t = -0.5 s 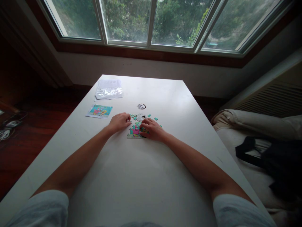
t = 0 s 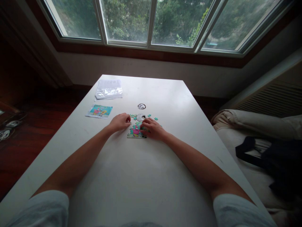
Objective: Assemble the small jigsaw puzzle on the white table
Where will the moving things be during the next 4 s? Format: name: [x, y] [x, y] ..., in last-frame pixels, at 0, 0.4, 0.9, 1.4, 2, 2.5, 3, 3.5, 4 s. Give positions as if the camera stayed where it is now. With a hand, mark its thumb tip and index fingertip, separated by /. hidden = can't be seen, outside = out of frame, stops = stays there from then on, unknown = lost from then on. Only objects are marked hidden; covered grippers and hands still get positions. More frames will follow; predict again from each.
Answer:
left hand: [130, 123]/[129, 123] [130, 123]/[129, 122] [129, 123]/[130, 122] [128, 122]/[129, 123] [130, 123]/[131, 122] [130, 122]/[131, 122] [126, 116]/[129, 115] [133, 121]/[136, 119] [134, 121]/[138, 117]
right hand: [141, 132]/[141, 129] [145, 125]/[145, 126] [145, 125]/[145, 126] [146, 124]/[146, 126] [155, 116]/[155, 118] [159, 117]/[157, 117] [152, 121]/[149, 117] stops

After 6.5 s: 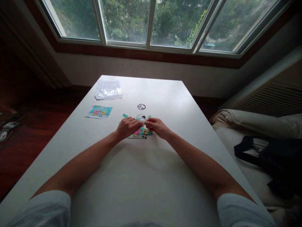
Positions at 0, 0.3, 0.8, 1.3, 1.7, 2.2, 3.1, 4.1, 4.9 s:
partly assembled cartoon jigsaw puzzle: [139, 133] [139, 133] [139, 133] [139, 133] [139, 133] [139, 133] [139, 133] [148, 135] [148, 135]
small turquoise jigsaw piece: [144, 123] [147, 121] [147, 132] [149, 134] [148, 135] [148, 136] [149, 136] hidden hidden
left hand: [142, 126]/[142, 125] [140, 126]/[139, 126] [140, 135]/[139, 132] [141, 135]/[139, 132] [141, 136]/[139, 131] [141, 136]/[139, 132] [144, 138]/[148, 138] [145, 140]/[149, 141] [146, 141]/[149, 142]
right hand: [145, 122]/[146, 125] [147, 121]/[149, 123] [148, 133]/[149, 134] [151, 135]/[152, 137] [150, 136]/[153, 135] [149, 136]/[153, 136] [156, 117]/[155, 118] [153, 118]/[151, 117] [154, 120]/[153, 120]

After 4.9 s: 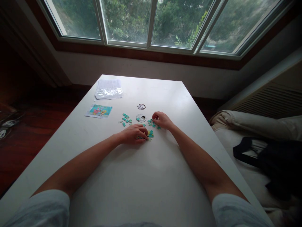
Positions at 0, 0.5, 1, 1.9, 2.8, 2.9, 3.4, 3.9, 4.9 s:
partly assembled cartoon jigsaw puzzle: [149, 135] [140, 133] stops
small turquoise jigsaw piece: hidden [152, 118] [149, 121] [144, 124] [140, 121] [138, 120] [131, 121] hidden hidden
small turquoise jigsaw piece: hidden hidden hidden hidden [144, 123] [145, 123] [144, 124] [143, 127] [142, 130]
left hand: [146, 141]/[149, 142] [142, 130]/[142, 132] [141, 128]/[140, 129] [142, 125]/[141, 127] [139, 121]/[139, 121] [136, 119]/[137, 119] [133, 122]/[132, 124] [134, 125]/[133, 126] [135, 126]/[133, 126]
right hand: [154, 120]/[153, 120] [154, 118]/[153, 117] [150, 120]/[150, 119] [147, 123]/[147, 122] [146, 126]/[146, 123] [146, 125]/[146, 123] [145, 125]/[145, 125] [146, 129]/[144, 128] [143, 133]/[142, 130]

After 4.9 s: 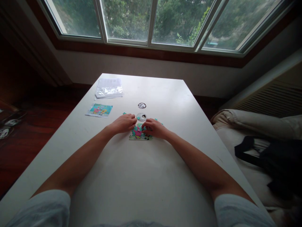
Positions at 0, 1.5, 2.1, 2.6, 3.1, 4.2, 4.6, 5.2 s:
small turquoise jigsaw piece: hidden hidden [125, 115] [124, 116] [125, 115] [143, 122] [143, 123] [143, 126]
left hand: [135, 125]/[133, 125] [134, 122]/[134, 122] [126, 116]/[128, 114] [126, 117]/[127, 116] [126, 117]/[127, 115] [140, 124]/[142, 121] [141, 125]/[142, 122] [142, 127]/[142, 126]
right hand: [143, 132]/[143, 129] [143, 133]/[143, 131] [143, 133]/[144, 131] [143, 134]/[144, 130] [143, 133]/[143, 130] [144, 125]/[144, 122] [144, 126]/[144, 125] [145, 126]/[146, 127]

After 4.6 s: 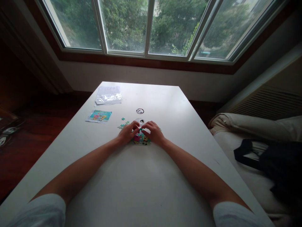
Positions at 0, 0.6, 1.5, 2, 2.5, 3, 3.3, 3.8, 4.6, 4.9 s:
small turquoise jigsaw piece: [140, 127] [141, 130] [148, 126] [148, 131] [147, 136] [147, 136] [147, 136] [146, 136] [148, 139] [148, 139]
left hand: [138, 129]/[140, 127] [139, 132]/[139, 131] [141, 142]/[145, 138] stops
right hand: [142, 131]/[141, 129] [142, 130]/[143, 131] [150, 125]/[151, 125] [148, 132]/[149, 133] [150, 138]/[151, 140] [150, 137]/[152, 141] [150, 136]/[152, 138] [148, 137]/[151, 137] [159, 124]/[159, 125] [162, 125]/[159, 125]

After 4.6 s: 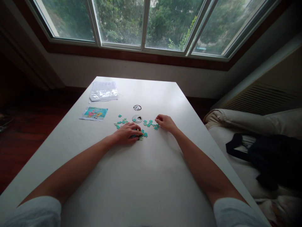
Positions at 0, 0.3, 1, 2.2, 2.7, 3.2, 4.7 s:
left hand: [138, 139]/[144, 135] [138, 138]/[144, 136] [125, 120]/[124, 114] [128, 106]/[133, 104] [125, 110]/[128, 109] [123, 117]/[124, 117] [124, 119]/[125, 119]
right hand: [157, 120]/[157, 122] [160, 121]/[157, 121] [145, 127]/[146, 118] [142, 119]/[142, 112] [142, 123]/[139, 115] [138, 128]/[134, 121] [140, 122]/[137, 116]

